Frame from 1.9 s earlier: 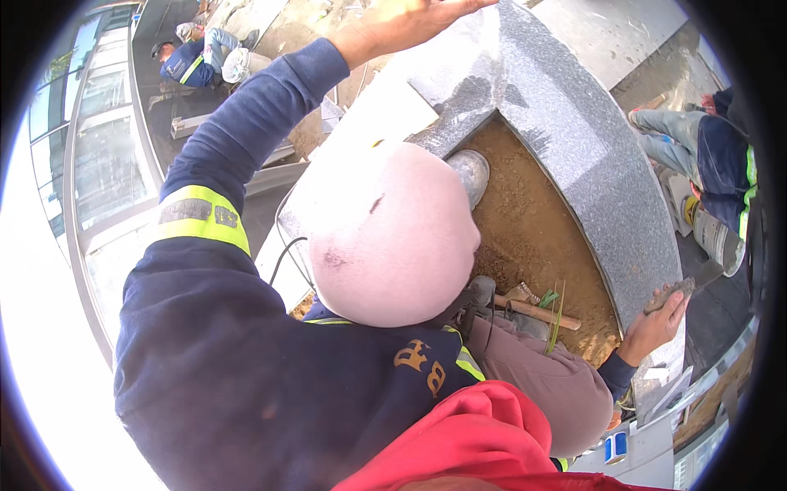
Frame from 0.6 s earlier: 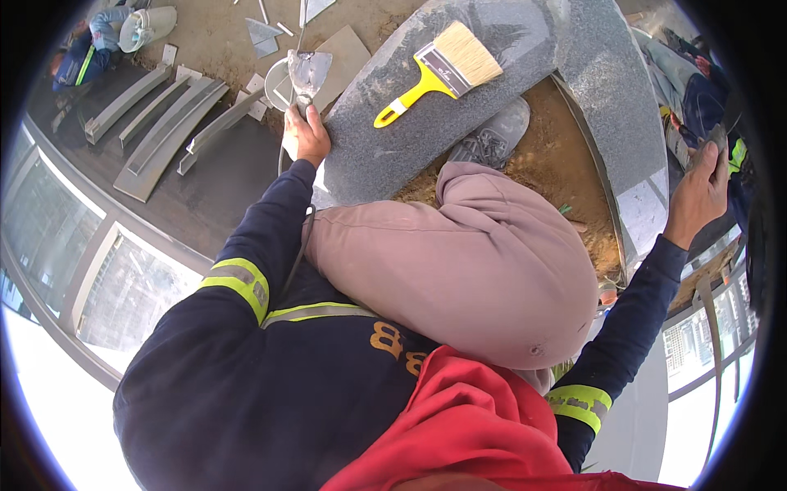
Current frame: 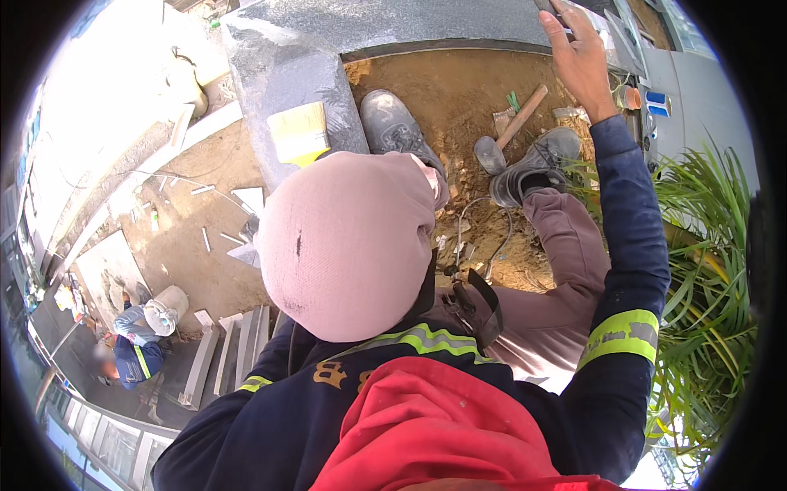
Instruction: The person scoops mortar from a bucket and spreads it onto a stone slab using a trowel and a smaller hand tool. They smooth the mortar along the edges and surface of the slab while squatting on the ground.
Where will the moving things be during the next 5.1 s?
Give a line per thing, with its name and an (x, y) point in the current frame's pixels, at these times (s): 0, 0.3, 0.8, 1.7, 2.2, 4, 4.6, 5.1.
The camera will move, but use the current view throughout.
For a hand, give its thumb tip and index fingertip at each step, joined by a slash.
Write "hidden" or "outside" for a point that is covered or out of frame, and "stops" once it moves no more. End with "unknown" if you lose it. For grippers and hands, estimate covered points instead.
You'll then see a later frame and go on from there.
wide mortar trowel: (263, 173) (258, 98) outside outside outside outside outside outside
narrow putty knife: (550, 10) (656, 75) (561, 39) (459, 55) (568, 57) (498, 79) (462, 52) (430, 64)
left hand: (287, 258)/(287, 267) (258, 239)/(259, 246) outside (430, 11)/(417, 12) (442, 10)/outside outside outside outside
right hand: (547, 16)/outside (643, 61)/(642, 34) (560, 49)/(565, 44) (450, 60)/(458, 56) (565, 75)/(568, 64) (499, 82)/(493, 74) (455, 64)/(456, 57) (424, 69)/(432, 62)

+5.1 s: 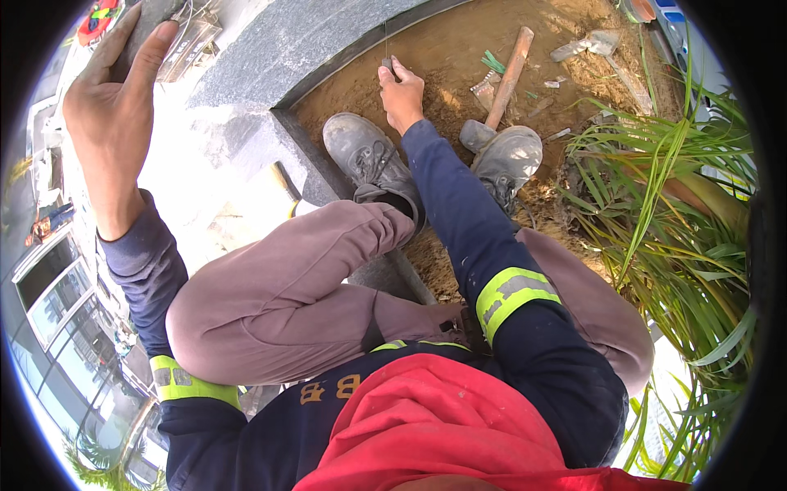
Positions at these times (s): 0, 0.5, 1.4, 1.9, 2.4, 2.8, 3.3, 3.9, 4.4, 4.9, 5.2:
wide mortar trowel: (155, 17) (151, 23) hidden hidden hidden outside outside hidden hidden outside (186, 55)
narrow putty knife: (387, 59) (378, 59) (464, 24) (368, 55) outside hidden hidden hidden hidden hidden hidden
left hand: (160, 38)/(128, 25) (161, 36)/(128, 24) (151, 23)/(131, 8) (179, 21)/(156, 6) (158, 31)/(145, 12) (205, 18)/outside (191, 18)/outside unknown
right hand: (382, 68)/(391, 56) (368, 66)/(372, 57) (468, 18)/(462, 22) (375, 57)/(379, 59) outside unknown

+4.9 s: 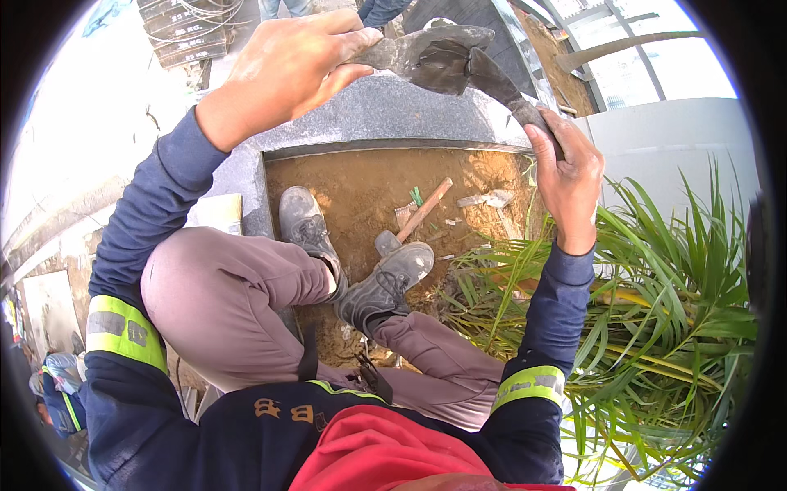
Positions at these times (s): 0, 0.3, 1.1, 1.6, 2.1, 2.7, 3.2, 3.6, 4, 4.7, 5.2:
wide mortar trowel: (412, 54) (309, 78) (205, 127) (207, 130) (211, 132) (210, 131) (209, 130) (210, 127) (224, 101) (265, 123) (198, 145)
narrow putty knife: (516, 103) (529, 95) (301, 162) (292, 164) (294, 162) (312, 160) (292, 162) (319, 164) (362, 127) (353, 114) (317, 156)
left hand: (356, 74)/(365, 40) (338, 42)/(342, 6) (202, 154)/(189, 146) (204, 156)/(191, 148) (207, 154)/(194, 146) (205, 155)/(191, 147) (204, 154)/(192, 146) (205, 153)/(192, 144) (211, 129)/(199, 116) (242, 151)/(239, 124) (198, 172)/(185, 164)
right hand: (532, 127)/(544, 112) (528, 123)/(540, 114) (306, 169)/(305, 159) (299, 169)/(298, 159) (300, 166)/(302, 158) (320, 167)/(320, 158) (300, 166)/(299, 157) (328, 171)/(330, 161) (372, 145)/(379, 129) (369, 133)/(375, 112) (329, 162)/(325, 151)

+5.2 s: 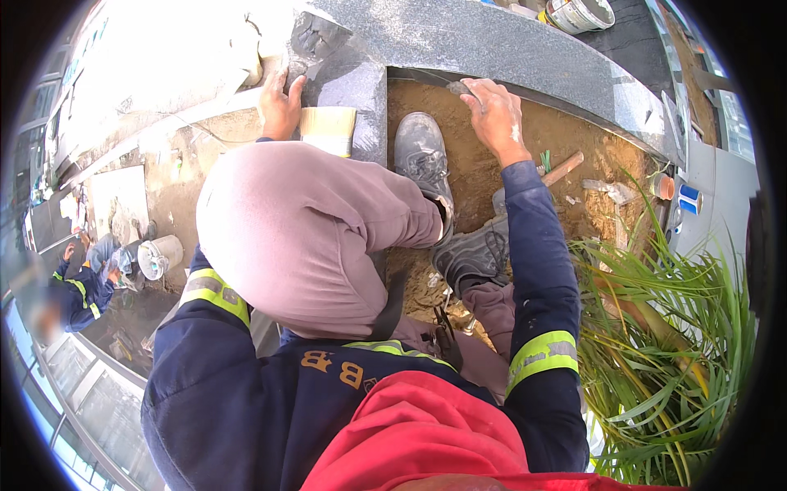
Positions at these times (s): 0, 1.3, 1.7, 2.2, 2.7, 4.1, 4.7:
narrow putty knife: (453, 86) (437, 85) (428, 82) (443, 86) (460, 86) (462, 80) (504, 89)
right hand: (466, 96)/(463, 82) (443, 94)/(447, 84) (437, 91)/(440, 81) (450, 94)/(452, 81) (470, 94)/(473, 83) (466, 84)/(474, 84) (503, 103)/(515, 98)

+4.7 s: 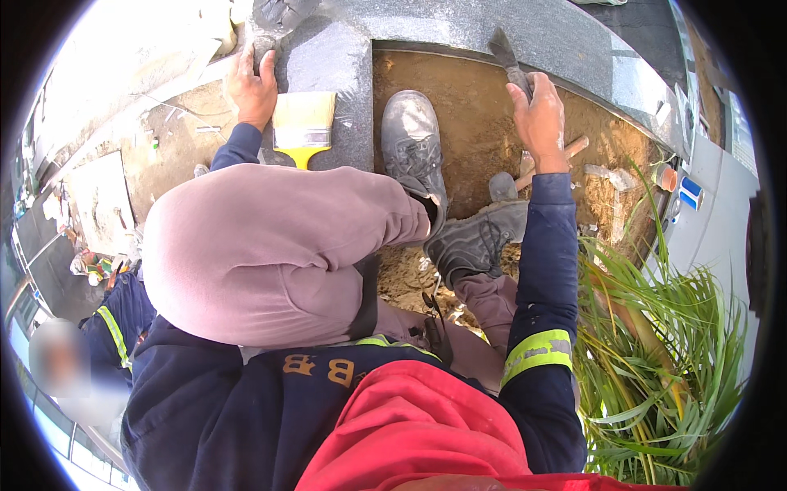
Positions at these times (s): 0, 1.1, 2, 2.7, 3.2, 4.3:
wide mortar trowel: (273, 22) (268, 27) (267, 24) (267, 24) (266, 27) outside
narrow putty knife: (512, 66) (456, 74) (476, 65) (496, 88) (497, 64) (552, 68)
left hand: (272, 52)/(253, 42) (267, 54)/(247, 44) (265, 54)/(245, 49) (265, 53)/(249, 45) (266, 54)/(246, 47) (449, 36)/(430, 9)
right hand: (510, 83)/(523, 78) (454, 85)/(462, 74) (479, 74)/(486, 65) (504, 100)/(509, 89) (500, 65)/(513, 74) (548, 123)/(575, 87)

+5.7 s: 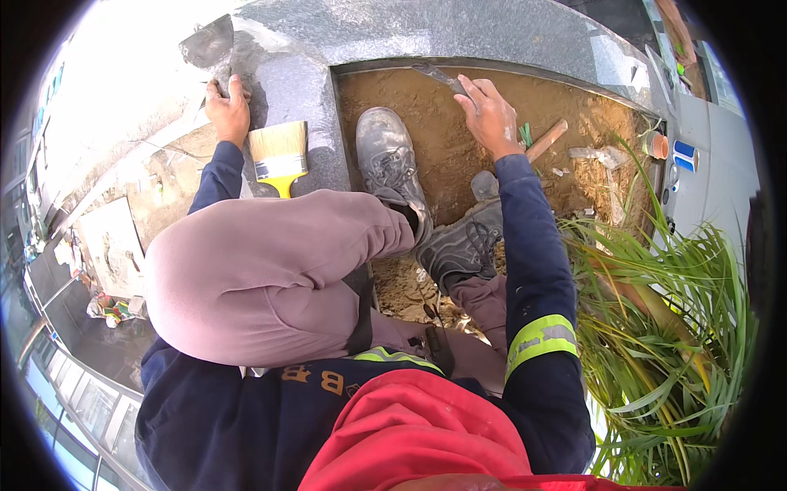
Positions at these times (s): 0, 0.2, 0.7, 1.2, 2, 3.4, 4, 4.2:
wide mortar trowel: (214, 59) (212, 59) (220, 70) (224, 75) (222, 74) (211, 55) stops
narrow putty knife: (450, 82) (451, 80) (481, 58) (457, 45) (474, 43) (421, 77) (370, 87) (408, 91)
right hand: (458, 99)/(462, 82) (458, 93)/(460, 78) (488, 63)/(490, 50) (470, 37)/(484, 30) (482, 38)/(491, 28) (411, 76)/(407, 74) (360, 91)/(355, 93) (396, 92)/(391, 91)

